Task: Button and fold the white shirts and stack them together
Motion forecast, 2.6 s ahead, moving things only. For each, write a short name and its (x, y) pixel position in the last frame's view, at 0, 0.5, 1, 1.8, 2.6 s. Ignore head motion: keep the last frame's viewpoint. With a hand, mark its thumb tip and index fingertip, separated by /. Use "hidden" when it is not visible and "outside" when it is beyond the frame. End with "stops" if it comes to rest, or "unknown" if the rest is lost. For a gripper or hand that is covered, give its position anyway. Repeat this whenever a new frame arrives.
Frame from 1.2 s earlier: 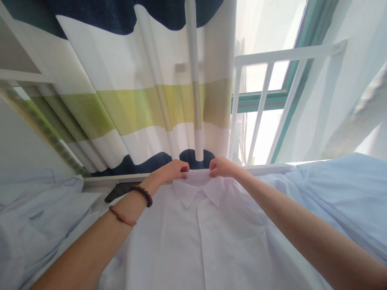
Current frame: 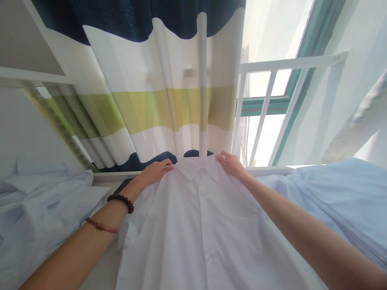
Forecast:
left hand: (173, 171)/(172, 166) (168, 176)/(162, 170) (181, 172)/(182, 166) (201, 170)/(201, 167) (159, 177)/(156, 175)
right hand: (218, 156)/(218, 160) (222, 173)/(229, 167) (209, 190)/(213, 191) (198, 204)/(199, 211) (232, 187)/(233, 184)

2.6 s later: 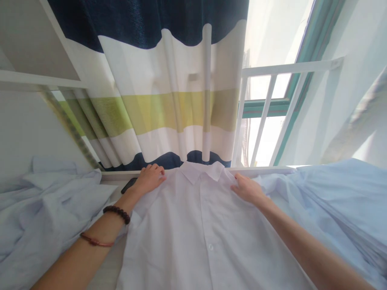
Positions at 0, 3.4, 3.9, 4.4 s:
white button-up collared shirt: (207, 232) (243, 238) (231, 241) (231, 242)
left hand: (165, 176)/(162, 173) (229, 221)/(233, 212) (213, 267)/(219, 236) (220, 238)/(212, 230)
right hand: (234, 185)/(235, 182) (279, 193)/(281, 199) (271, 208)/(270, 191) (279, 223)/(277, 191)

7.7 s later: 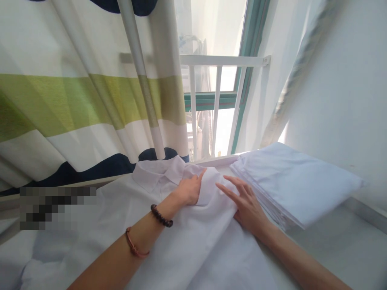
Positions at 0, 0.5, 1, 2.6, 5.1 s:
white button-up collared shirt: (172, 242) (171, 244) (172, 242) (178, 239) (155, 275)
left hand: (200, 197)/(206, 171) (207, 200)/(210, 187) (209, 206)/(213, 185) (212, 201)/(206, 182) unknown
right hand: (233, 202)/(220, 188) (247, 199)/(222, 181) (266, 172)/(259, 161) (279, 144)/(288, 132) (195, 281)/(173, 274)

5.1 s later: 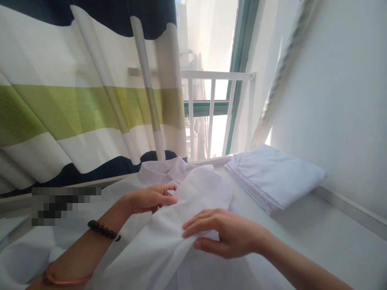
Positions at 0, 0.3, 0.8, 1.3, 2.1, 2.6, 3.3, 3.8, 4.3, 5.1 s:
white button-up collared shirt: (169, 240) (169, 239) (182, 232) (182, 235) (182, 232) (187, 226) (188, 235) (188, 236) (172, 247) (164, 248)
right hand: (199, 242)/(182, 239) (231, 202)/(220, 189) (234, 194)/(234, 177) (234, 195)/(231, 185) (230, 194)/(225, 189) (236, 193)/(235, 191) (235, 199)/(234, 199) (236, 200)/(227, 196) (229, 207)/(228, 206) (202, 214)/(200, 200)

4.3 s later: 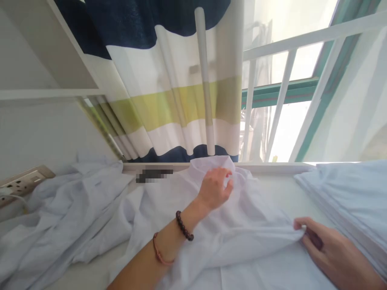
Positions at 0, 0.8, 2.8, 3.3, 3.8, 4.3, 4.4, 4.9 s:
white button-up collared shirt: (215, 238) (207, 234) (228, 228) (227, 236) (229, 233) (225, 232) stops
left hand: (230, 181)/(232, 175) (157, 189)/(153, 184) unknown
right hand: (296, 232)/(295, 230) (252, 222)/(250, 205) (321, 224)/(318, 219) (308, 224)/(307, 224) (316, 230)/(307, 219) (320, 228)/(304, 223) (313, 230)/(306, 225) (319, 232)/(310, 214)

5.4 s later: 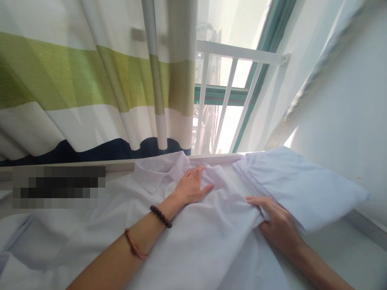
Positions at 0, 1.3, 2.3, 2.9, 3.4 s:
left hand: (211, 186)/(206, 169) (200, 192)/(208, 180) (234, 253)/(241, 269) (217, 209)/(222, 190) (218, 204)/(220, 191)
right hand: (261, 218)/(243, 204) (244, 176)/(236, 172) (230, 183)/(233, 183) (231, 194)/(227, 181) (248, 209)/(249, 213)

